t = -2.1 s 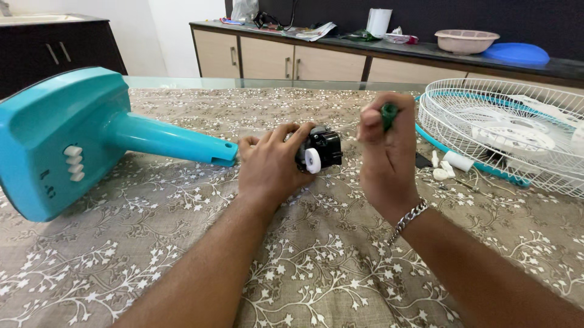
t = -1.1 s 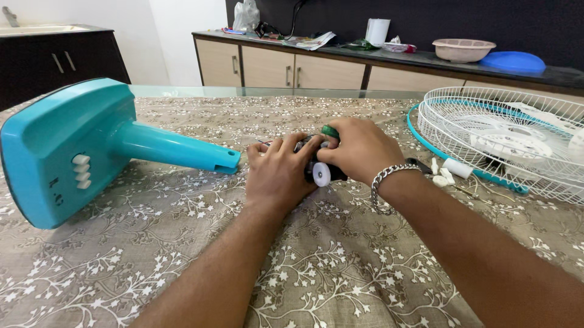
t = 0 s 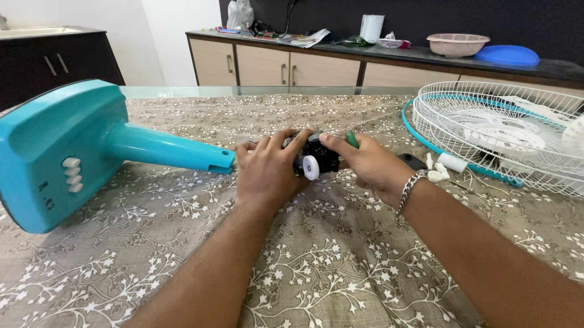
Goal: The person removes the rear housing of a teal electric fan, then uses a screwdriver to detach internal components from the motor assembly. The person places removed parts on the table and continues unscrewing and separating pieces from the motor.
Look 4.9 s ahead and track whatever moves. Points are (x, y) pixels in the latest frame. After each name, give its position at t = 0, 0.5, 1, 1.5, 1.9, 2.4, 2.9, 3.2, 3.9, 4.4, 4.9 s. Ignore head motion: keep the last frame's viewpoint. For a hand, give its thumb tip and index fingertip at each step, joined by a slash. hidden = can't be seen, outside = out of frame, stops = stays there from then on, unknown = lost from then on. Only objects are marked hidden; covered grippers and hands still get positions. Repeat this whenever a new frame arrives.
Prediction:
green-handled screwdriver: (353, 143) (350, 183) (363, 151) (371, 148) (354, 153) (372, 198) (365, 164) (376, 165) (408, 137) (422, 138) (359, 148)
fan motor assembly with white bracket: (316, 155) (320, 153) (332, 143) (342, 133) (323, 153) (325, 159) (333, 156) stops
left hand: (310, 181)/(308, 129) (304, 176)/(320, 128) (305, 172)/(300, 110) (303, 190)/(299, 177) (300, 201)/(298, 195) (299, 168)/(294, 168) (340, 134)/(338, 130) (353, 136)/(343, 119) (309, 139)/(300, 130) (292, 139)/(280, 133) (283, 151)/(266, 146)
right hand: (325, 137)/(331, 149) (339, 132)/(316, 152) (336, 151)/(336, 134) (342, 145)/(354, 122) (330, 149)/(323, 152) (330, 152)/(335, 162) (355, 129)/(340, 132) (366, 137)/(365, 141) (399, 145)/(411, 159) (403, 151)/(408, 151) (335, 144)/(352, 137)

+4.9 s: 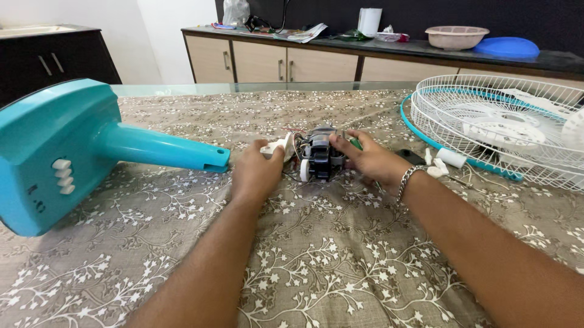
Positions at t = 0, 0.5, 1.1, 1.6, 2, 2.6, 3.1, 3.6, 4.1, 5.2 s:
green-handled screwdriver: (356, 145) (374, 187) (374, 164) (375, 145) (363, 149) (360, 150) (354, 148) (360, 152) (366, 155) (367, 151)
fan motor assembly with white bracket: (321, 154) (330, 157) (337, 160) (329, 159) (323, 156) (321, 154) (319, 151) (326, 152) (329, 150) (334, 145)
left hand: (279, 150)/(262, 145) (277, 150)/(263, 136) (284, 152)/(269, 124) (285, 144)/(273, 128) (303, 151)/(281, 131) (324, 167)/(306, 134) (281, 151)/(257, 139) (283, 136)/(292, 146) (318, 163)/(293, 138) (324, 160)/(303, 126)
right hand: (331, 141)/(349, 134) (340, 146)/(345, 138) (357, 138)/(346, 146) (350, 134)/(356, 139) (342, 145)/(348, 136) (343, 145)/(346, 136) (320, 178)/(343, 126) (341, 146)/(341, 130) (337, 153)/(344, 149) (343, 147)/(348, 144)

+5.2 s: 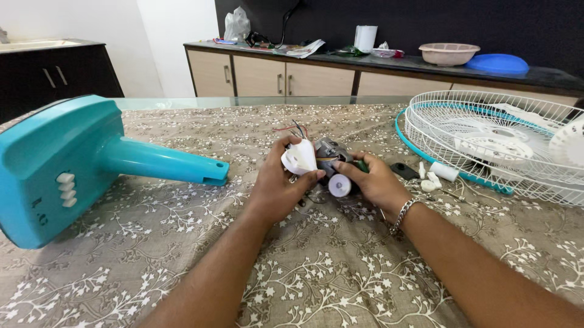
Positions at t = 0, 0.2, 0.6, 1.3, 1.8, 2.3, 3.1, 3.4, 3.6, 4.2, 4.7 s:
green-handled screwdriver: (363, 167) (366, 167) (368, 169) (395, 176) (367, 167) (345, 182) (312, 160) hidden hidden hidden (413, 172)
fan motor assembly with white bracket: (328, 163) (324, 168) (288, 147) (256, 129) (247, 145) stops
teal fan base with black underside: (69, 167) (69, 167) (69, 167) (69, 167) (69, 167) (68, 168) (207, 160) (314, 178) (341, 173) (334, 186) (335, 167)
left hand: (321, 175)/(301, 142) (316, 164)/(293, 141) (283, 135)/(262, 127) (256, 150)/(239, 134) (239, 137)/(212, 132) (96, 151)/(36, 113) (182, 119)/(169, 97) (290, 140)/(275, 123) (324, 170)/(302, 107) (279, 147)/(283, 139) (296, 138)/(285, 136)
right hand: (339, 163)/(344, 159) (344, 161)/(343, 163) (342, 171)/(347, 167) (382, 182)/(390, 185) (349, 168)/(366, 178) (328, 188)/(341, 188) (286, 147)/(302, 133) (328, 135)/(305, 147) (349, 131)/(319, 142) (368, 169)/(363, 172) (397, 178)/(399, 172)

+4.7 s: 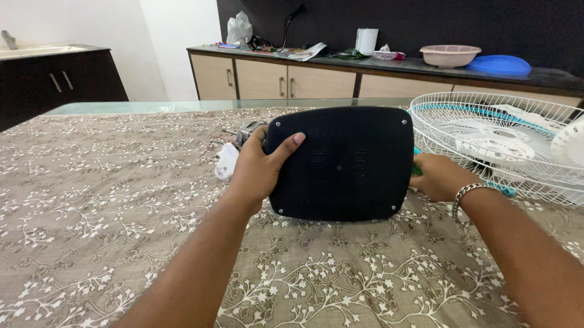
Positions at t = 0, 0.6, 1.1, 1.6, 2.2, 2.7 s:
green-handled screwdriver: (417, 169) (401, 88) (342, 106) (417, 103) (413, 113) (415, 111)
teal fan base with black underside: (339, 164) (325, 157) (306, 160) (316, 160) (323, 163) (324, 162)
left hand: (299, 136)/(288, 134) (287, 135)/(272, 133) (273, 131)/(255, 120) (279, 136)/(255, 111) (365, 113)/(367, 73) (384, 123)/(378, 109)
right hand: (400, 175)/(403, 170) (401, 82)/(394, 95) (335, 111)/(340, 101) (403, 102)/(415, 95) (399, 115)/(412, 106) (395, 112)/(418, 94)

